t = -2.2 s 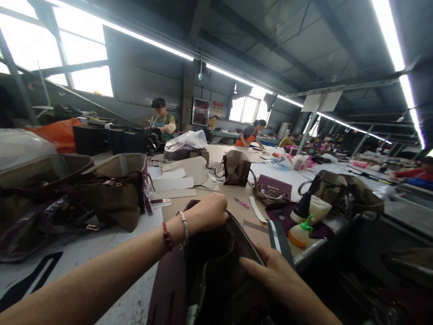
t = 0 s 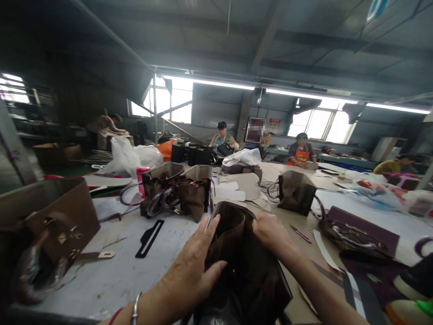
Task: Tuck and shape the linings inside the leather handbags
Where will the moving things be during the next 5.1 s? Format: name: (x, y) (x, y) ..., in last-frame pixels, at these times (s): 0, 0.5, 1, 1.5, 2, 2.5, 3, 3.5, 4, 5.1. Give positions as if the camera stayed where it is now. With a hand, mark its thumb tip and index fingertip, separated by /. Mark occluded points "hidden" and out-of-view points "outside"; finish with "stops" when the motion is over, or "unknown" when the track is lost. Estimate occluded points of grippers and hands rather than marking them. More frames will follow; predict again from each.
olive-brown handbag with purple trim: (240, 266) (233, 251) (234, 248) (226, 252) (226, 249) (227, 253) (226, 254) (227, 250) (228, 251) (231, 252)
left hand: (221, 265)/(219, 221) (214, 242)/(219, 217) (211, 232)/(217, 224) (207, 231)/(211, 226) (203, 225)/(210, 221) (205, 223)/(212, 221) (207, 223)/(212, 221) (210, 226)/(216, 229) (218, 221)/(216, 229) (221, 225)/(219, 233)

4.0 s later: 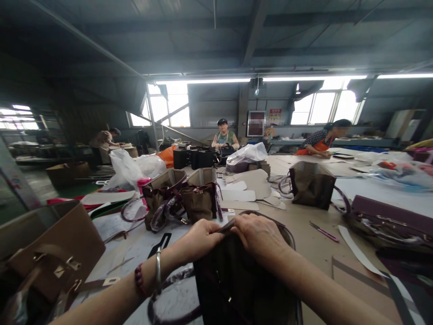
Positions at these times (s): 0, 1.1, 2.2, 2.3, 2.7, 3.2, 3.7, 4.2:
olive-brown handbag with purple trim: (245, 278) (249, 278) (253, 283) (253, 283) (254, 279) (257, 284) (253, 282) (251, 276)
left hand: (227, 238)/(226, 248) (232, 244)/(231, 252) (243, 238)/(236, 251) (243, 238)/(236, 251) (253, 233)/(260, 237) (255, 238)/(258, 243) (254, 244)/(256, 244) (261, 232)/(263, 233)
right hand: (236, 227)/(238, 229) (241, 226)/(238, 226) (252, 224)/(248, 218) (252, 225)/(249, 224) (254, 229)/(251, 224) (262, 224)/(262, 226) (260, 222)/(258, 223) (257, 220)/(258, 222)

